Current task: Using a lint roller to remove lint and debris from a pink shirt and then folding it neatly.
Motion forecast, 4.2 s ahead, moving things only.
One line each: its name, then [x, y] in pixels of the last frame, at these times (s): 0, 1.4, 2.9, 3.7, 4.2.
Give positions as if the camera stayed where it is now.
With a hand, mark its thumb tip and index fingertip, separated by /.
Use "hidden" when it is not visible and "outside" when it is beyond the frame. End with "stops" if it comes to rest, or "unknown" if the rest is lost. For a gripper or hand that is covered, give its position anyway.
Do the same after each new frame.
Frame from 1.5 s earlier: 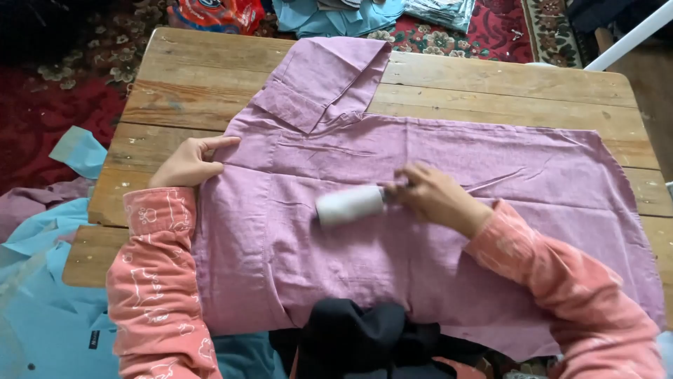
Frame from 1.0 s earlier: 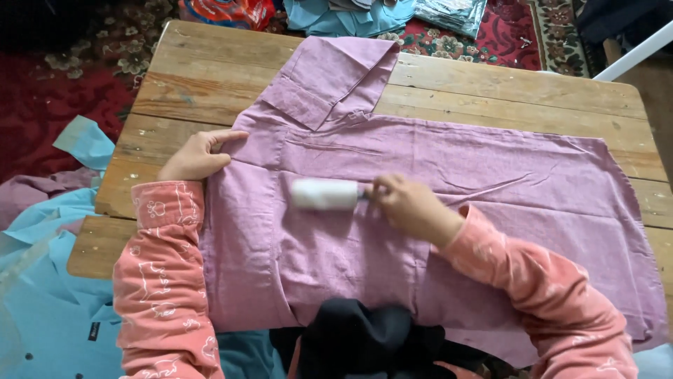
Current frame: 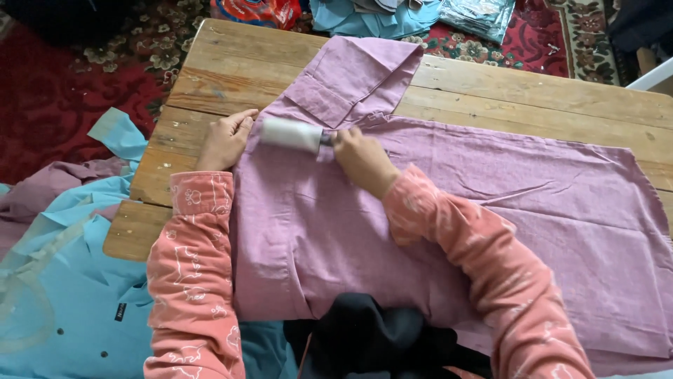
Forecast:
pink shirt: [426, 216] [425, 215] [403, 218] stops
lint roller: [301, 136] [482, 255] [538, 172] [632, 186] [612, 298]
left hand: [248, 124]/[260, 113] [253, 135]/[257, 118] stops
right hand: [347, 148]/[342, 145] [532, 263]/[512, 250] [575, 201]/[564, 190] outside [663, 345]/[645, 313]

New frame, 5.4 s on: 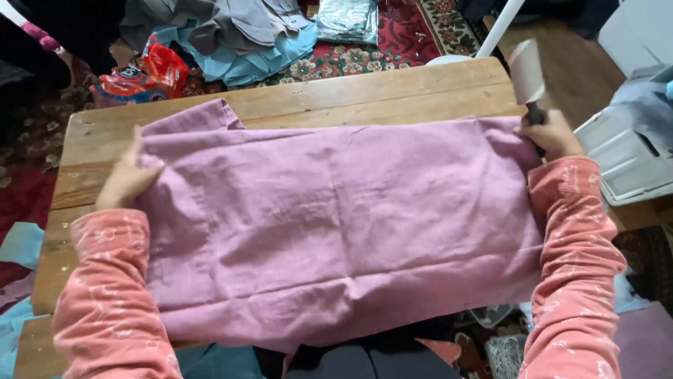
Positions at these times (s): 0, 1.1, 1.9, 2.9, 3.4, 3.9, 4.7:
pink shirt: [342, 226] [331, 197] [326, 193] [317, 190] [321, 185] [314, 185] [313, 181]
lint roller: [529, 84] [475, 52] [518, 152] [384, 221] [485, 196] [443, 166] [371, 257]
left hand: [157, 169]/[138, 129] [155, 128]/[126, 75] [153, 257]/[126, 236] [152, 271]/[139, 277] [155, 271]/[146, 280] [153, 241]/[133, 236] [179, 287]/[167, 260]
right hand: [520, 132]/[525, 128] [489, 88]/[484, 87] [524, 186]/[530, 180] [414, 270]/[406, 237] [487, 249]/[500, 222] [458, 208]/[462, 186] [403, 303]/[393, 276]

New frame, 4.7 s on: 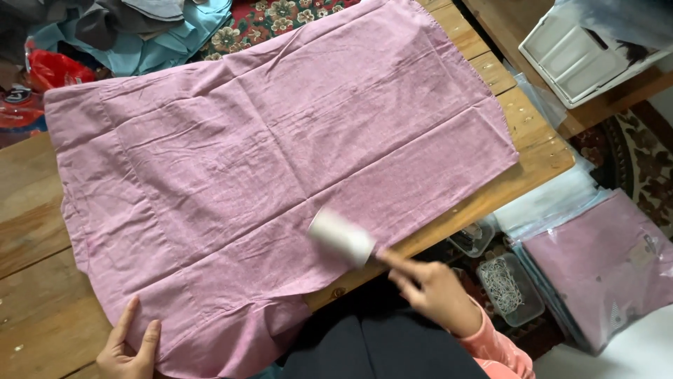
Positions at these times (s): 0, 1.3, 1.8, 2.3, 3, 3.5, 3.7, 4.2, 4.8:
pink shirt: [273, 174] [273, 181] [288, 186] [292, 180] [281, 186] [274, 179] [275, 184] [267, 192] [280, 191]
lint roller: [352, 242] [339, 208] [260, 131] [295, 223] [165, 186] [143, 207] [114, 158] [178, 330] [243, 246]
left hand: [157, 328]/[134, 304] [151, 336]/[128, 308] [154, 343]/[120, 314] [147, 346]/[117, 315] [146, 347]/[115, 312] [152, 341]/[120, 308] [144, 335]/[115, 306] [86, 355]/[82, 326] [146, 334]/[121, 313]
right hand: [396, 281]/[380, 256] [383, 250]/[364, 222] [316, 131]/[287, 120] [335, 184]/[306, 185] [210, 157]/[188, 164] [180, 173]/[168, 184] [166, 138]/[148, 140] [244, 276]/[193, 291] [304, 225]/[260, 229]

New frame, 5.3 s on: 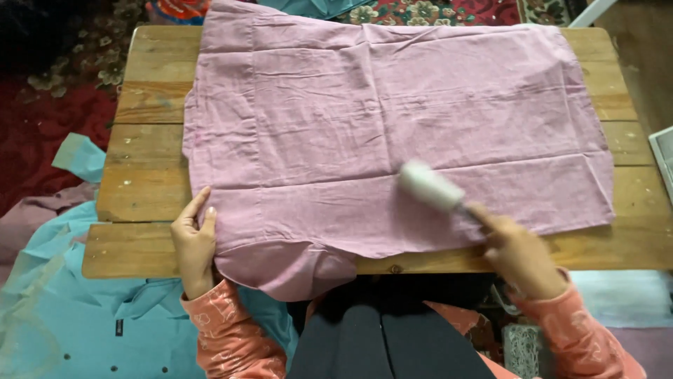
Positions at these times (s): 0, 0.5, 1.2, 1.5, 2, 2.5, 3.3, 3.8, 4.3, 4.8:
pink shirt: [384, 142] [375, 143] [376, 145] [367, 145] [374, 159] [367, 135] [374, 127] [377, 125] [372, 131] [368, 133]
lint roller: [441, 193] [449, 227] [666, 149] [664, 180] outside [604, 121] [563, 128] [625, 105] [524, 148] [592, 197]
left hand: [212, 212]/[207, 190] [203, 212]/[199, 187] [237, 302]/[241, 277] [233, 302]/[228, 292] [165, 260]/[145, 278] [239, 267]/[203, 234] [211, 133]/[195, 135] [210, 167]/[208, 153] [213, 188]/[195, 171] [209, 192]/[191, 174]
right hand: [482, 239]/[463, 206] [487, 269]/[480, 243] [600, 203]/[615, 207] [593, 230]/[605, 233] [654, 223]/[665, 220] [573, 185]/[585, 171] [560, 182]/[572, 182] [591, 160]/[604, 158] [545, 208]/[553, 196] [572, 246]/[602, 226]

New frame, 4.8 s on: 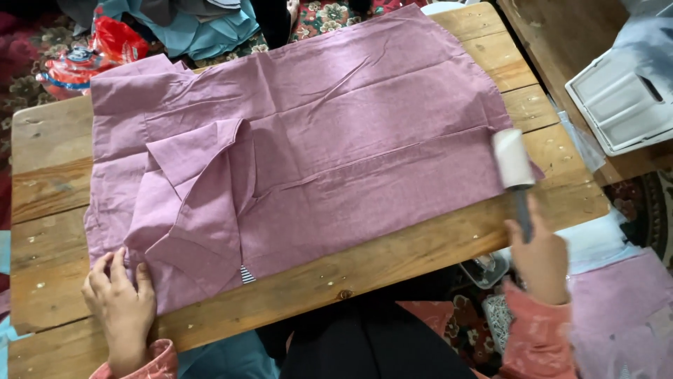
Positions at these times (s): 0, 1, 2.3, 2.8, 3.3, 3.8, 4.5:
pink shirt: [300, 158] [303, 157] [292, 163] [297, 156] [300, 165] [297, 172] [302, 166]
lint roller: [514, 171] [326, 282] [290, 252] [243, 231] [276, 233] [439, 144] [449, 152]
left hand: [144, 265]/[121, 251] [140, 281]/[107, 273] [140, 292]/[105, 270] [145, 298]/[123, 308] [143, 308]/[97, 303] [131, 241]/[128, 203] outside/[171, 361]
right hand: [510, 222]/[531, 195] [379, 295]/[362, 274] [335, 237]/[318, 230] [304, 229]/[276, 217] [324, 236]/[306, 220] [464, 183]/[466, 166] [476, 190]/[478, 174]

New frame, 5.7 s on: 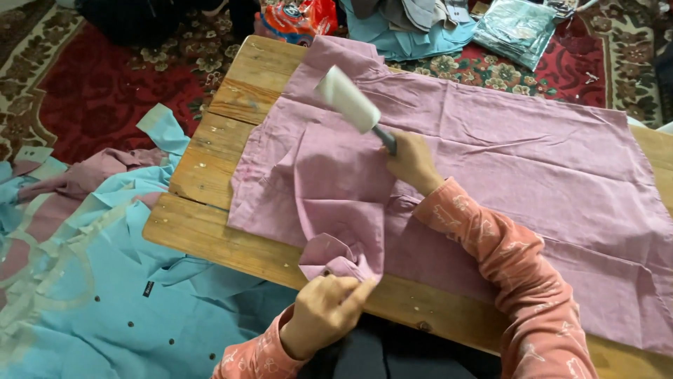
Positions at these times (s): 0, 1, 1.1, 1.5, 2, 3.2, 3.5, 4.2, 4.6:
lint roller: [355, 107] [359, 97] [361, 95] [352, 169] [382, 134] [428, 133] [433, 124] [427, 127] [427, 128]
left hand: [356, 290]/[374, 275] [312, 179]/[315, 150] [311, 171]/[301, 141] [326, 275]/[309, 232] [334, 327]/[307, 303] [370, 104]/[378, 94] [375, 117]/[379, 92] [347, 123]/[353, 111] [348, 115]/[352, 111]
right hand: [391, 157]/[383, 146] [386, 142]/[392, 136] [387, 141]/[395, 134] [390, 168]/[389, 160] [410, 149]/[416, 138] [449, 151]/[459, 148] stops

